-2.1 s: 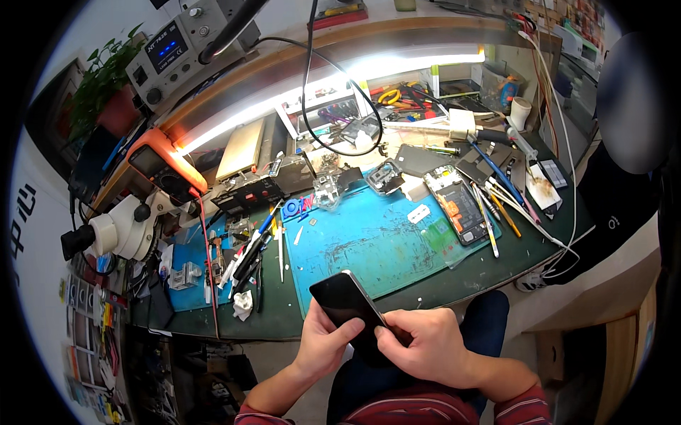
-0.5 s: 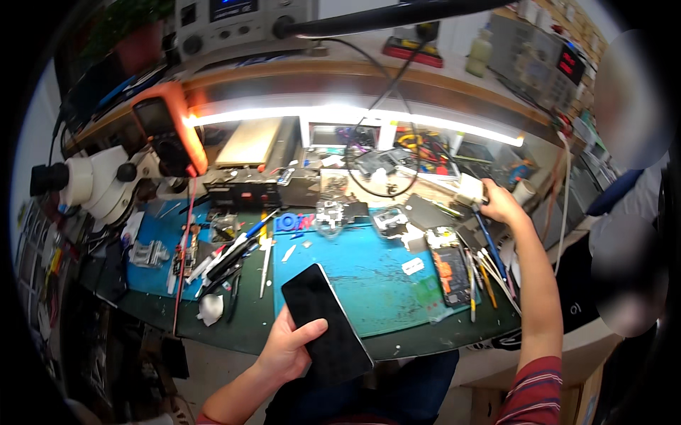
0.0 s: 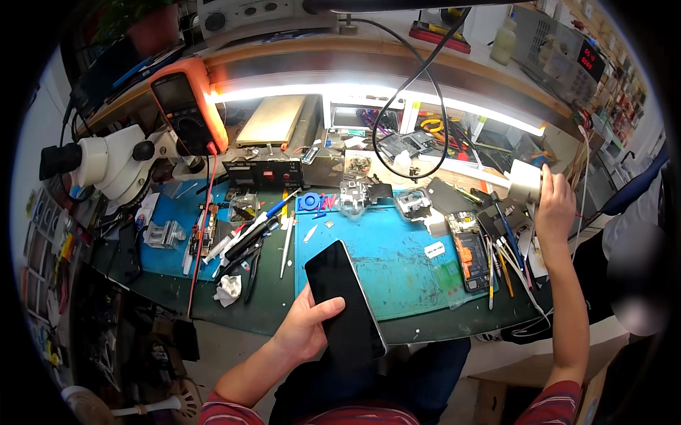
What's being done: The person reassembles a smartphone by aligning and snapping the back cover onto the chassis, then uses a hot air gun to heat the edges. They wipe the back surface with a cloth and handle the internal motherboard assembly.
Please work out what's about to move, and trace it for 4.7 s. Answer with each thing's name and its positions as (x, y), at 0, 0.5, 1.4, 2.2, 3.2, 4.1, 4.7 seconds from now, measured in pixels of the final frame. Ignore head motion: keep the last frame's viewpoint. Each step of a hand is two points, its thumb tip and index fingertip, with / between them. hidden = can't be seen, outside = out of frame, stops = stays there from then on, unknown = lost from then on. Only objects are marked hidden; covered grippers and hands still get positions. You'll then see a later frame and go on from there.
black smartphone: (345, 303) (350, 304) (400, 317) (396, 321) stops
white glue dispenser gun with black cartridge and pink nozzle: (525, 182) (577, 275) (556, 240) (544, 220) (545, 216) (549, 222) (551, 232)
left hand: (342, 301)/(348, 270) (349, 305)/(354, 270) (396, 310)/(397, 278) (394, 316)/(394, 283) stops
right hand: (548, 192)/(547, 166) (545, 270)/(556, 245) (523, 260)/(525, 226) (504, 277)/(503, 242) (506, 270)/(494, 245) (503, 265)/(493, 250) (501, 263)/(489, 252)

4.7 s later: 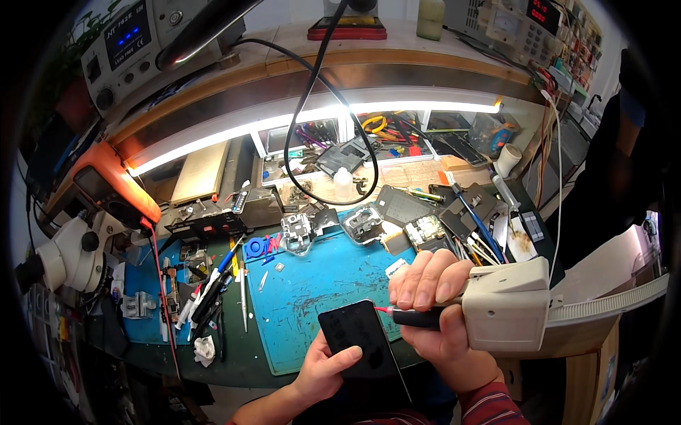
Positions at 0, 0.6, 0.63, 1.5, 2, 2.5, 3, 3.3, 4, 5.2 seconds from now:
black smartphone: (365, 355) (363, 354) (362, 354) (361, 351) (362, 348) (362, 346) (359, 343) (360, 341) stops
white glue dispenser gun with black cartridge and pink nozzle: (507, 306) (505, 309) (504, 309) (505, 316) (506, 327) (505, 341) (508, 351) (511, 356) (517, 361) (525, 369)
left hand: (358, 352)/(357, 313) (356, 350)/(359, 313) (356, 350)/(359, 312) (354, 347)/(357, 311) (354, 345)/(354, 310) (354, 343)/(349, 310) (353, 341)/(350, 308) (352, 340)/(349, 307) (349, 335)/(347, 306) (341, 326)/(337, 299)
right hand: (450, 319)/(440, 296) (447, 323)/(437, 300) (447, 324)/(437, 301) (446, 329)/(441, 311) (439, 342)/(440, 319) (443, 359)/(441, 331) (448, 370)/(447, 341) (453, 374)/(451, 346) (463, 378)/(457, 354) (478, 387)/(472, 366)

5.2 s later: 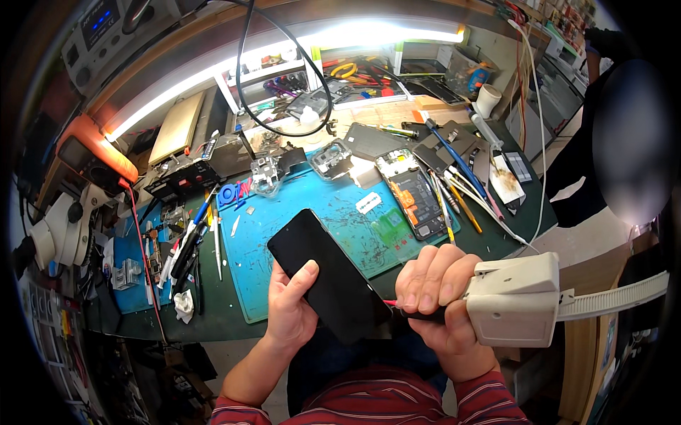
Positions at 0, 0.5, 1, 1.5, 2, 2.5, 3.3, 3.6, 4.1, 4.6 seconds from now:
black smartphone: (328, 276) (326, 275) (320, 266) (316, 275) (339, 346) (311, 339) (326, 343) stops
white glue dispenser gun with black cartridge and pink nozzle: (513, 301) (518, 303) (536, 304) (422, 281) (411, 309) (447, 286) (488, 238) (486, 233) stops
left hand: (309, 263)/(306, 237) (307, 262)/(303, 234) (297, 254)/(291, 232) (295, 284)/(281, 252) (291, 336)/(315, 278) (316, 337)/(327, 306) (320, 334)/(339, 314) (319, 332)/(337, 313) (312, 325)/(330, 307) (313, 322)/(330, 306)
right hand: (452, 320)/(446, 297) (460, 321)/(452, 300) (476, 324)/(469, 271) (391, 334)/(373, 281) (405, 356)/(385, 325) (430, 349)/(390, 317) (465, 304)/(422, 270) (464, 300)/(420, 265) stops

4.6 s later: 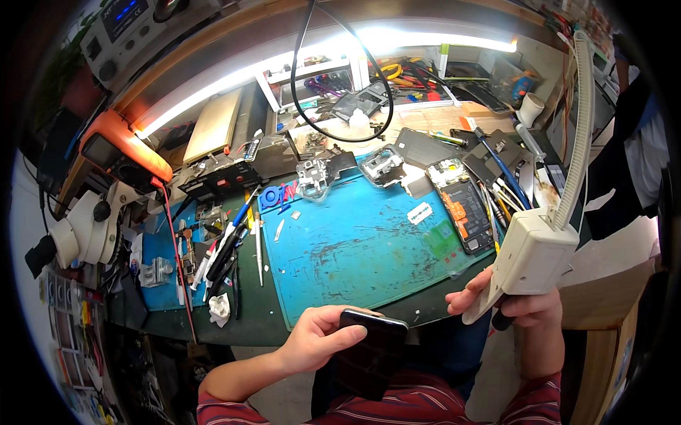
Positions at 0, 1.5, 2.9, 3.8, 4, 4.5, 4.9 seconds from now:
white glue dispenser gun with black cartridge and pink nozzle: (534, 253) (489, 265) (476, 266) (490, 270) (493, 269) (503, 271) (513, 273)
left hand: (359, 333)/(377, 317) (385, 337)/(402, 323) (385, 339)/(400, 326) (383, 335)/(399, 325) (383, 335)/(398, 324) (382, 332)/(396, 319) (381, 331)/(394, 318)
right hand: (507, 317)/(469, 280) (416, 308)/(428, 291) (429, 318)/(421, 304) (443, 326)/(431, 309) (445, 323)/(433, 309) (457, 325)/(443, 308) (465, 329)/(451, 311)

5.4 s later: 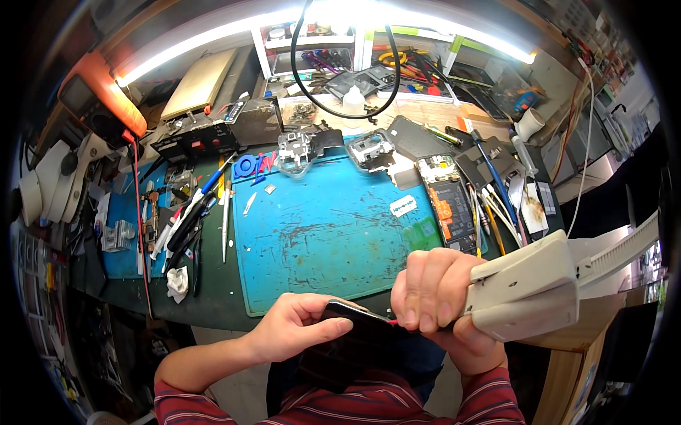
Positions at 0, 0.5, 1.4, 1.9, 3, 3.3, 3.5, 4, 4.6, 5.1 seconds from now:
black smartphone: (347, 346) (341, 332) (349, 320) (357, 323) stops
white glue dispenser gun with black cartridge and pink nozzle: (524, 288) (542, 273) (496, 268) (524, 255) (493, 247) (495, 246) (490, 243) (493, 242) (494, 240) (499, 242)
left hand: (347, 324)/(361, 311) (329, 305)/(344, 287) (324, 293)/(335, 271) (337, 305)/(354, 283) (337, 307)/(354, 286) unknown
right hand: (469, 342)/(446, 318) (484, 317)/(454, 274) (446, 331)/(414, 270) (462, 292)/(434, 260) (430, 303)/(404, 252) (427, 301)/(404, 253) (424, 299)/(403, 253) (433, 291)/(410, 263) stops

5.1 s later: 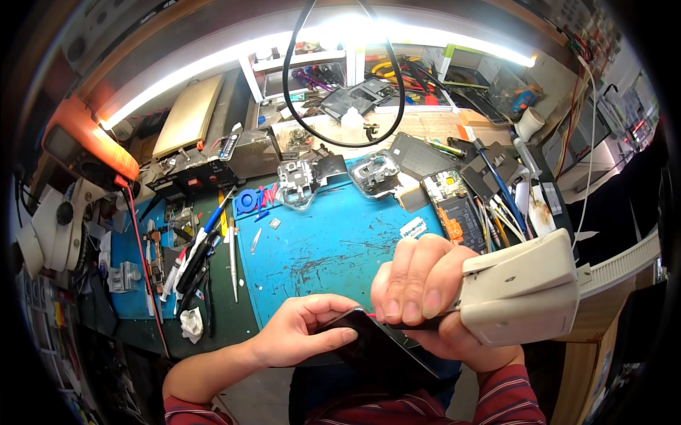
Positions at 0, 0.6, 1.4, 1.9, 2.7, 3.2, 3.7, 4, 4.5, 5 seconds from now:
black smartphone: (377, 352) (379, 352) (380, 348) (381, 344) (382, 340) (382, 337) (383, 336) (383, 334) (382, 332) (378, 330)
white glue dispenser gun with black cartridge and pink nozzle: (519, 289) (524, 286) (525, 292) (527, 291) (536, 295) (545, 301) (553, 306) (556, 307) (561, 309) (563, 311)
left hand: (349, 336)/(361, 309) (350, 337)/(364, 309) (348, 333)/(359, 307) (344, 328)/(355, 304) (339, 325)/(349, 297) (336, 321)/(344, 294) (333, 319)/(341, 291) (332, 316)/(338, 289) (329, 314)/(334, 287) (326, 312)/(329, 283)
right hand: (459, 344)/(436, 311) (463, 347)/(439, 308) (459, 352)/(443, 316) (461, 351)/(444, 315) (477, 349)/(458, 318) (484, 354)/(468, 326) (499, 352)/(483, 329) (504, 345)/(489, 327) (515, 344)/(498, 330) (520, 342)/(502, 331)

